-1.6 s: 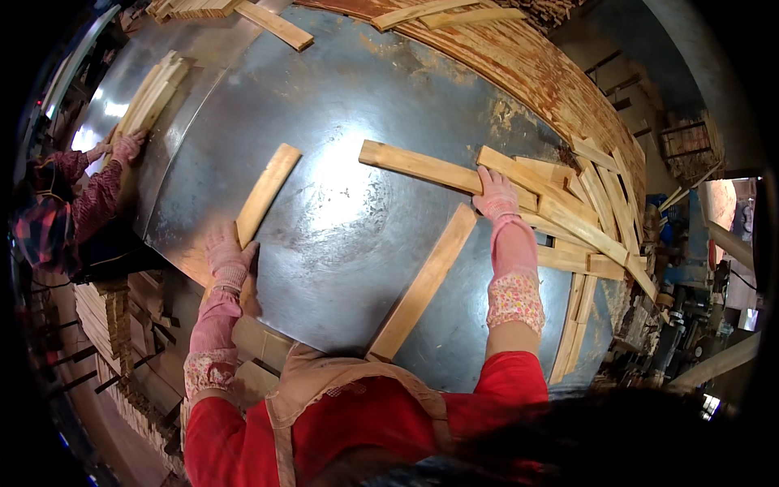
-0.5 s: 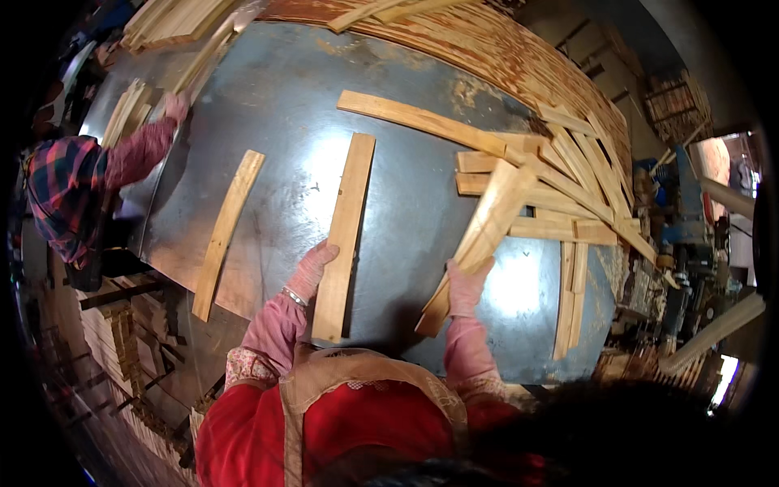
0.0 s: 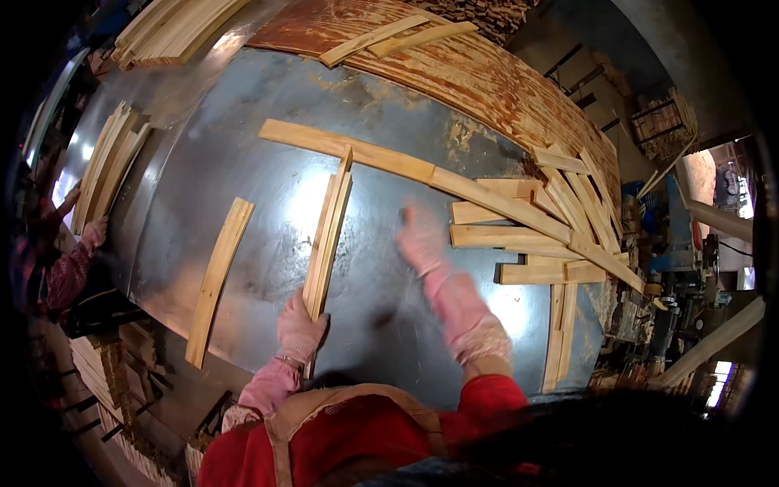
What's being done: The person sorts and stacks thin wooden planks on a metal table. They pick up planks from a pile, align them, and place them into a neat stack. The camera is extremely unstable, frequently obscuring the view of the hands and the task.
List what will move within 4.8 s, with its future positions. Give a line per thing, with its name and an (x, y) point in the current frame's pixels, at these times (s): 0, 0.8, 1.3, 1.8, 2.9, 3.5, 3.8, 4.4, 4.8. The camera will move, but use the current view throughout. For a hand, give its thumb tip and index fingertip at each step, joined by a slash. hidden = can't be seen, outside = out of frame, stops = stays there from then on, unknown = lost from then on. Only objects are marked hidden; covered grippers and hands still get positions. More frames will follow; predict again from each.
thin wooden plank: (319, 256) (290, 254) (294, 253) (320, 251) stops
thin wooden plank: (329, 250) (303, 253) (307, 253) (331, 253) stops
thin wooden plank: (336, 252) (311, 251) (315, 256) (341, 258) stops
golden wooden plank: (351, 149) (306, 132) (413, 179) (240, 258) (224, 270) stops
thin wooden plank: hidden hidden hidden hidden (540, 216) (475, 230) (402, 248) (404, 272) (402, 262)
thin wooden plank: hidden hidden hidden hidden hidden (525, 254) (525, 254) (489, 290) (333, 288)
left hand: (326, 317)/(296, 290) (283, 295)/(319, 299) (296, 331)/(266, 299) (300, 330)/(269, 298) (337, 315)/(300, 281) (329, 314)/(292, 279) (382, 316)/(361, 281) (409, 330)/(408, 312) (303, 328)/(298, 311)
right hand: (409, 227)/(409, 206) (377, 146)/(382, 119) (423, 241)/(442, 229) (296, 214)/(293, 192) (501, 205)/(523, 182) (463, 197)/(469, 207) (431, 190)/(411, 199) (475, 315)/(480, 298) (428, 318)/(452, 291)

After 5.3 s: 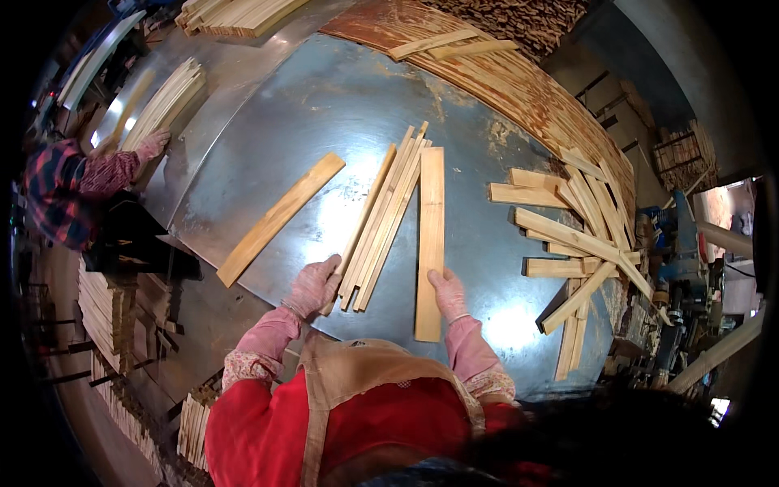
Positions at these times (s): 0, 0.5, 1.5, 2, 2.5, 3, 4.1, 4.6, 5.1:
golden wooden plank: (280, 217) (280, 217) (278, 219) (298, 206) stops
thin wooden plank: (430, 241) (368, 165) (296, 146) stops
knotted wooden plank: (566, 234) (566, 234) (423, 230) (400, 212) (395, 219) (395, 219) (395, 219) (395, 219) hidden
thin wooden plank: hidden hidden hidden (591, 291) (588, 285) (541, 291) (370, 218) (286, 218) (278, 230)
thin wooden plank: hidden hidden hidden hidden (581, 324) (583, 285) (401, 240) stops
thin wooden plank: hidden hidden hidden hidden (552, 177) (552, 177) (552, 177) (549, 179) (403, 210)
left hand: (337, 276)/(335, 263) (328, 244)/(312, 202) (269, 252)/(252, 228) (381, 272)/(361, 231) (360, 262)/(355, 220) (483, 314)/(461, 302) (331, 265)/(323, 236) (330, 242)/(315, 205) (421, 258)/(396, 217)
right hand: (430, 269)/(428, 264) (414, 232)/(423, 222) (402, 279)/(399, 277) (381, 284)/(391, 267) (554, 308)/(578, 305) (549, 300)/(568, 287) (429, 253)/(436, 219) (554, 202)/(565, 184) (421, 256)/(417, 242)

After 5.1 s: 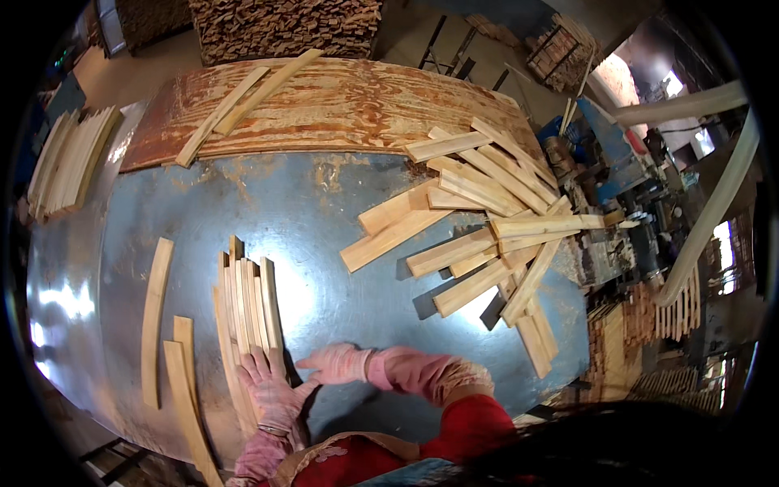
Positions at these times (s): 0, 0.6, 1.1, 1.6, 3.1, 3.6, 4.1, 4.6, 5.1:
thin wooden plank: (273, 335) (281, 383) stops
thin wooden plank: (548, 224) (459, 261) (496, 296) (455, 321) (228, 299) (226, 348) stops
thin wooden plank: hidden hidden hidden hidden (438, 298) (311, 355) (307, 370) (298, 370) (299, 370)
thin wooden plank: hidden hidden hidden (434, 228) (434, 228) (434, 228) (394, 254) (304, 358) (303, 359)
left hand: (315, 378)/(268, 349) (286, 385)/(256, 354) (285, 375)/(257, 344) (388, 390)/(365, 364) (236, 386)/(222, 377) (169, 376)/(155, 367) (235, 394)/(210, 379) (258, 394)/(218, 377) (260, 387)/(219, 372)
right hand: (311, 382)/(303, 361) (358, 300)/(372, 286) (467, 394)/(474, 379) (436, 367)/(444, 351) (420, 322)/(419, 314) (312, 418)/(324, 399) (399, 295)/(408, 264) (302, 399)/(327, 360) (302, 390)/(320, 361)

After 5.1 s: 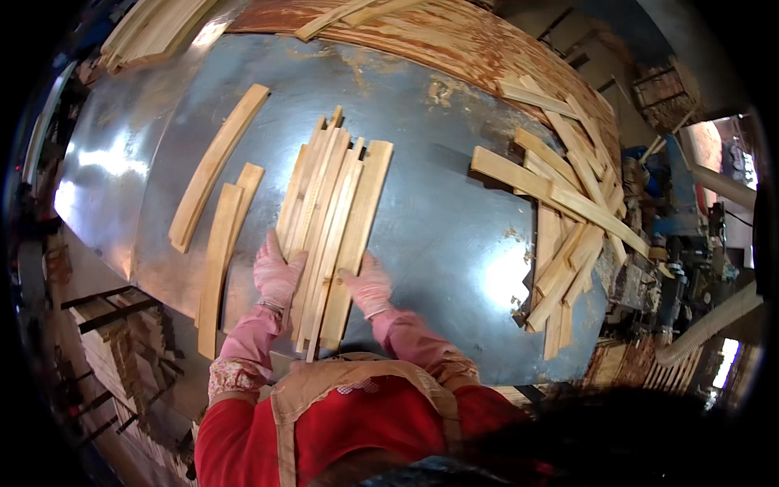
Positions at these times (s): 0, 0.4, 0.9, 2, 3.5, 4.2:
thin wooden plank: (346, 253) (335, 246) (327, 239) hidden hidden hidden
thin wooden plank: (358, 241) (344, 247) (339, 247) hidden hidden hidden
thin wooden plank: (533, 184) (533, 184) (502, 180) (363, 224) (213, 129) (213, 129)
thin wooden plank: hidden hidden (613, 217) (417, 210) (387, 245) (327, 235)
pale wooden plank: hidden hidden hidden hidden (412, 220) (445, 98)
left hand: (303, 256)/(267, 231) (298, 257)/(264, 227) (290, 253)/(260, 226) (351, 292)/(362, 264) (325, 339)/(321, 301) (439, 326)/(429, 303)
right hand: (343, 272)/(370, 252) (331, 262)/(356, 243) (488, 177)/(482, 174) (417, 251)/(404, 234) (463, 215)/(454, 219) (491, 188)/(471, 186)

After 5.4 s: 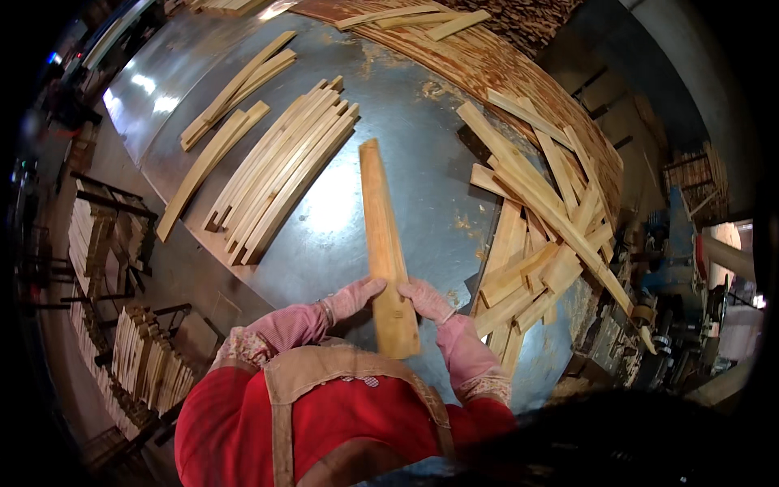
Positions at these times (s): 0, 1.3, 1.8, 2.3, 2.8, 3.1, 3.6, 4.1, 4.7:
knotted wooden plank: (387, 243) (271, 96) (237, 90) stops
thin wooden plank: (566, 234) (566, 234) (405, 97) (361, 178) (318, 201) (318, 201) (318, 201) (318, 201) hidden
thin wooden plank: hidden (524, 156) (524, 156) (524, 156) (498, 127) (504, 121) (381, 169) (310, 193) (310, 193)
thin wooden plank: hidden hidden hidden (510, 121) (510, 121) (516, 123) (397, 173) (386, 197) (433, 49)
left hand: (377, 283)/(378, 281) (213, 138)/(221, 131) (231, 146)/(230, 135) (250, 179)/(244, 163) (247, 172)/(246, 160) (245, 171)/(242, 161) (252, 169)/(249, 157) (255, 166)/(253, 157) (259, 164)/(258, 153)
right hand: (398, 285)/(393, 279) (410, 156)/(424, 129) (404, 103)/(407, 79) (349, 163)/(363, 171) (503, 173)/(528, 172) (499, 171)/(529, 172) (375, 243)/(405, 234) (308, 256)/(326, 245) (425, 105)/(462, 101)

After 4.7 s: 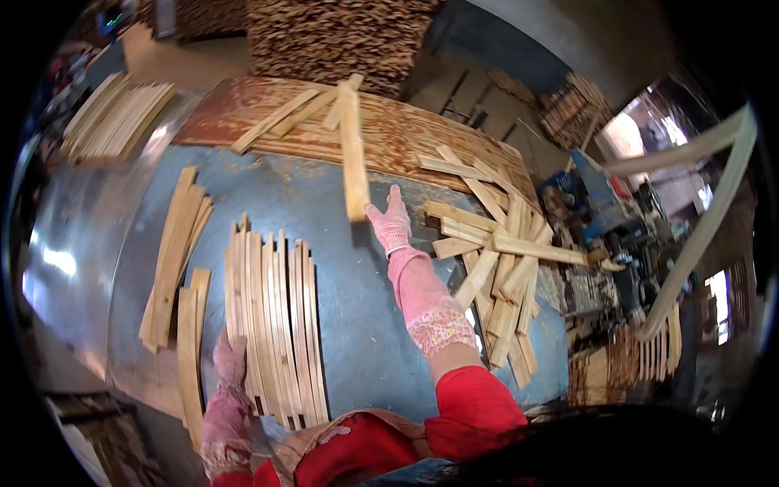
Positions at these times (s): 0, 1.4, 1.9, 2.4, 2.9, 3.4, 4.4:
thin wooden plank: (353, 152) (329, 128) stops
thin wooden plank: (478, 275) (241, 251) (159, 254) (183, 258) (195, 263) (158, 274) (155, 295)
thin wooden plank: (539, 250) (539, 250) (368, 261) (324, 326) (307, 322) stops
thin wooden plank: hidden (438, 240) (438, 240) (438, 240) (324, 301) (328, 321) (319, 330)
left hand: (244, 336)/(231, 324) (234, 313)/(221, 286) (180, 299)/(160, 272) (196, 310)/(178, 289) (206, 300)/(193, 277) (167, 299)/(149, 276) (239, 350)/(216, 328)
right hand: (373, 214)/(400, 194) (329, 316)/(327, 291) (381, 293)/(391, 281) (324, 333)/(340, 320) (335, 296)/(334, 284) (337, 323)/(343, 320) (435, 253)/(443, 239)

